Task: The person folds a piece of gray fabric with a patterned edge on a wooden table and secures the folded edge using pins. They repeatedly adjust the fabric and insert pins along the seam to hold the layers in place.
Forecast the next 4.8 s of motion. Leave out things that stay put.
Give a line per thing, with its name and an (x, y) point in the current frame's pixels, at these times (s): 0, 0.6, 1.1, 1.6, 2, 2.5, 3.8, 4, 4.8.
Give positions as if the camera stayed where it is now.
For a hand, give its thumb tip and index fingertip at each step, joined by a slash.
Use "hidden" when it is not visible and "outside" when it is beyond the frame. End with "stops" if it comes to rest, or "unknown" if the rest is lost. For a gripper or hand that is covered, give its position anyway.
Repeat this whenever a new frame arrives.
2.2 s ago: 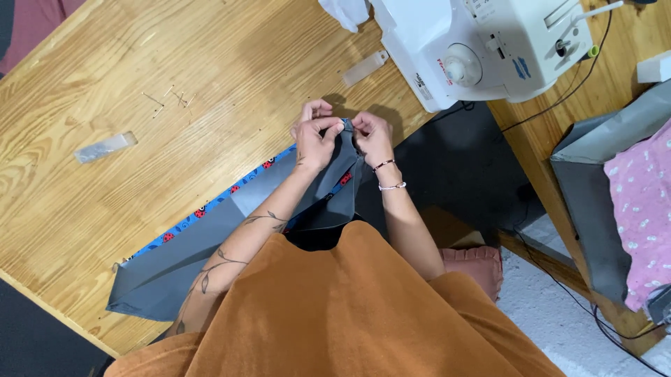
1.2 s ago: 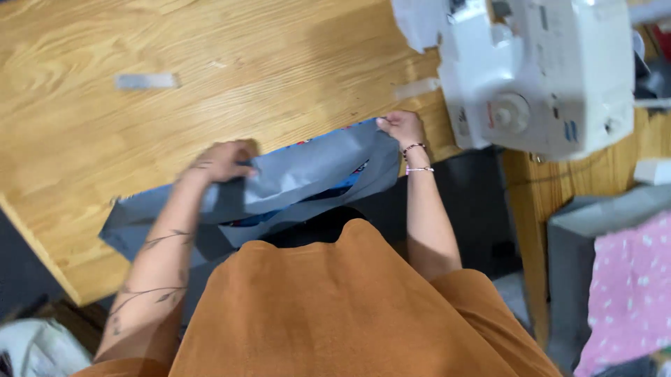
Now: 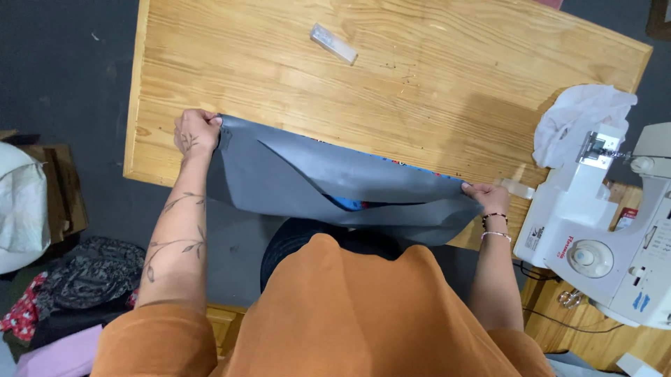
gray fabric with blue patterned edge: (341, 182) (333, 179) (328, 183) (326, 181) (323, 180) (323, 182) (327, 181) (331, 184) (326, 179)
sewing pin: hidden hidden hidden hidden (344, 105) (230, 133) (222, 129) (225, 129) hidden
right hand: (464, 187)/(470, 186) (443, 151)/(453, 154) (399, 85)/(410, 81) (392, 93)/(392, 89) (345, 104)/(343, 102) (237, 133)/(235, 127) (228, 128)/(225, 124) (231, 129)/(228, 125) (314, 149)/(321, 127)

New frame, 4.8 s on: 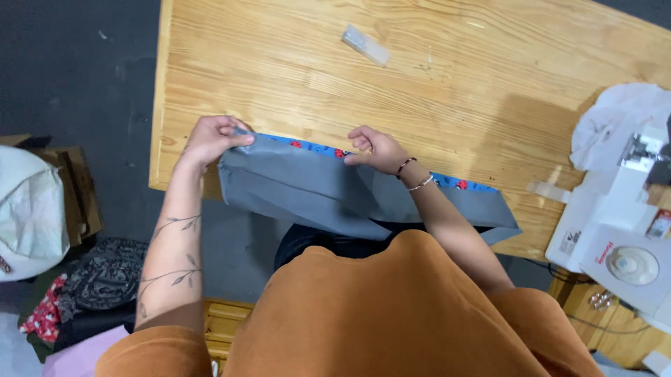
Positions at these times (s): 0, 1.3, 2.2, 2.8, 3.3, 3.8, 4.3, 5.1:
left hand: (251, 141)/(246, 129) (260, 132)/(247, 127) (280, 136)/(266, 131) (337, 161)/(281, 136) (349, 159)/(274, 133) stops
right hand: (345, 162)/(351, 137) (494, 193)/(494, 198) (490, 191)/(488, 196) (450, 188)/(502, 194) (447, 185)/(498, 192) (451, 93)/(460, 81) (376, 131)/(374, 132) (347, 157)/(347, 155)

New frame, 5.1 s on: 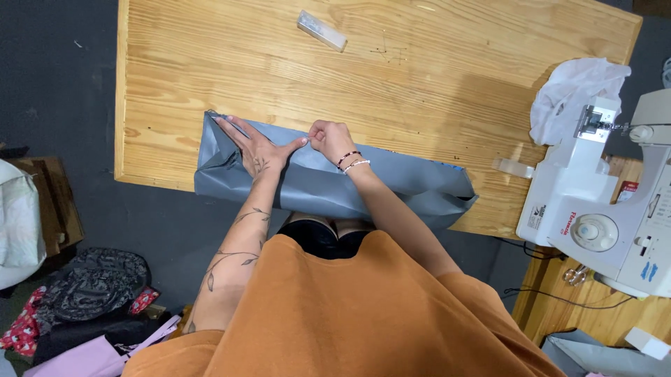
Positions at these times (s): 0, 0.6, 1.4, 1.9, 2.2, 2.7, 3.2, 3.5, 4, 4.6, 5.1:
left hand: (306, 141)/(229, 115) (291, 153)/(295, 138) (295, 159)/(297, 140) (309, 162)/(305, 138) (320, 166)/(309, 138) (334, 173)/(313, 137) (335, 175)/(313, 137) (336, 175)/(325, 131) (340, 171)/(338, 135) (342, 172)/(341, 138) (345, 172)/(343, 139)
right hand: (312, 142)/(312, 139) (308, 138)/(307, 137) (301, 138)/(303, 136) (335, 145)/(333, 137) (350, 179)/(365, 161) (392, 180)/(427, 161) (392, 170)/(432, 159) (390, 173)/(432, 160) (449, 175)/(468, 164) (461, 178)/(462, 182) (470, 175)/(469, 181)

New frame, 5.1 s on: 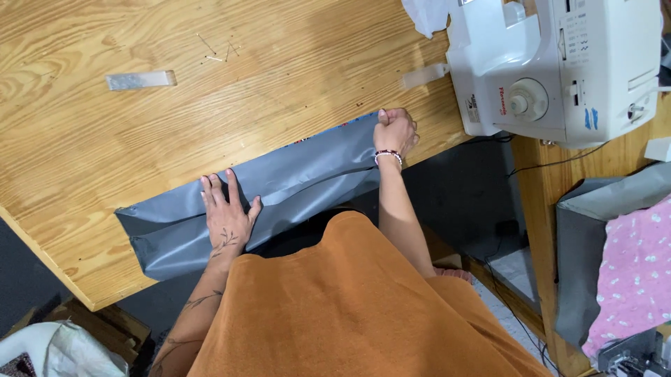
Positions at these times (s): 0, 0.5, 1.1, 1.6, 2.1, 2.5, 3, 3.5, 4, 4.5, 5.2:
gray fabric with blue patterned edge: (267, 197) (268, 195) (269, 192) (269, 190) (267, 191) (259, 198) (259, 198) (258, 199) (259, 200) (257, 201) (254, 204)
left hand: (257, 195)/(229, 170) (258, 196)/(242, 171) (255, 201)/(251, 165) (261, 172)/(294, 146) (300, 191)/(299, 142) (310, 188)/(298, 144) (311, 189)/(299, 142) (308, 179)/(298, 142) (300, 168)/(297, 144) (300, 160)/(300, 146) (296, 151)/(296, 146)
right hand: (382, 112)/(386, 118) (381, 112)/(385, 116) (381, 111)/(384, 114) (381, 110)/(385, 113) (377, 105)/(382, 102) (237, 63)/(245, 54) (256, 59)/(261, 57) (310, 142)/(308, 137) stops

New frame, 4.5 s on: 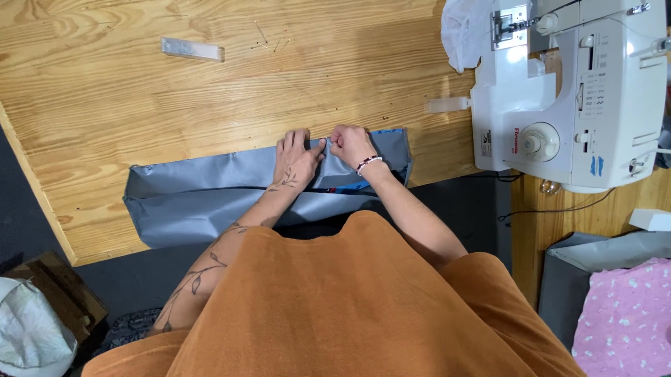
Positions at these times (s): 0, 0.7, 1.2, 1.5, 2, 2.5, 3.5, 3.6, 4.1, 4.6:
gray fabric with blue patterned edge: (270, 188) (267, 190) (266, 190) (268, 189) (273, 185) (279, 184) (295, 164) (297, 162) (303, 165) (296, 169)
left hand: (321, 157)/(324, 145) (319, 149)/(319, 144) (317, 145)/(324, 142) (318, 147)/(324, 142) (305, 148)/(307, 143) (363, 166)/(370, 156) (397, 159)/(413, 134) (397, 160)/(413, 133) (392, 169)/(407, 143) (394, 171)/(411, 139)
right hand: (333, 144)/(333, 142) (332, 146)/(330, 142) (329, 143)/(330, 142) (328, 149)/(328, 139) (399, 130)/(411, 125) (403, 137)/(405, 136) (407, 134)/(409, 133) (406, 132)/(409, 132) (410, 129)/(410, 130) (412, 130)/(416, 128)

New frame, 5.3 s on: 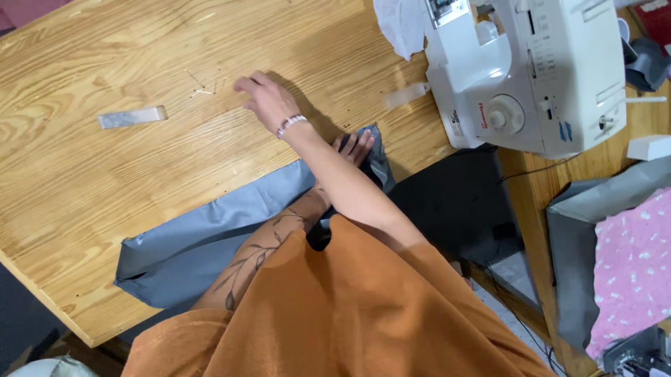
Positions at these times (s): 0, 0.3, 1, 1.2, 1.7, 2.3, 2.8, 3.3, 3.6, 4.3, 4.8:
gray fabric with blue patterned edge: (257, 218) (257, 218) (257, 218) (260, 206) (264, 206) (263, 209) (266, 208) (267, 207) (271, 206) (303, 211) (317, 216)
sewing pin: (216, 86) (220, 88) (347, 117) (381, 125) (376, 124) (373, 124) (375, 125) (381, 126) hidden hidden hidden
left hand: (356, 175)/(356, 146) (347, 162)/(344, 134) (363, 167)/(374, 131) (364, 169)/(376, 131) (364, 167)/(376, 131) (364, 168)/(374, 133) (366, 167)/(376, 133) (368, 168)/(377, 134) (367, 134)/(368, 113) (395, 145)/(396, 143) (417, 156)/(416, 157)
right hand: (245, 107)/(237, 91) (236, 88)/(229, 82) (377, 105)/(377, 104) (383, 122)/(384, 122) (375, 125)/(378, 124) (372, 122)/(376, 124) (372, 123)/(371, 118) (385, 123)/(387, 116) (382, 123)/(385, 121) (409, 159)/(414, 155) (416, 169)/(416, 161)

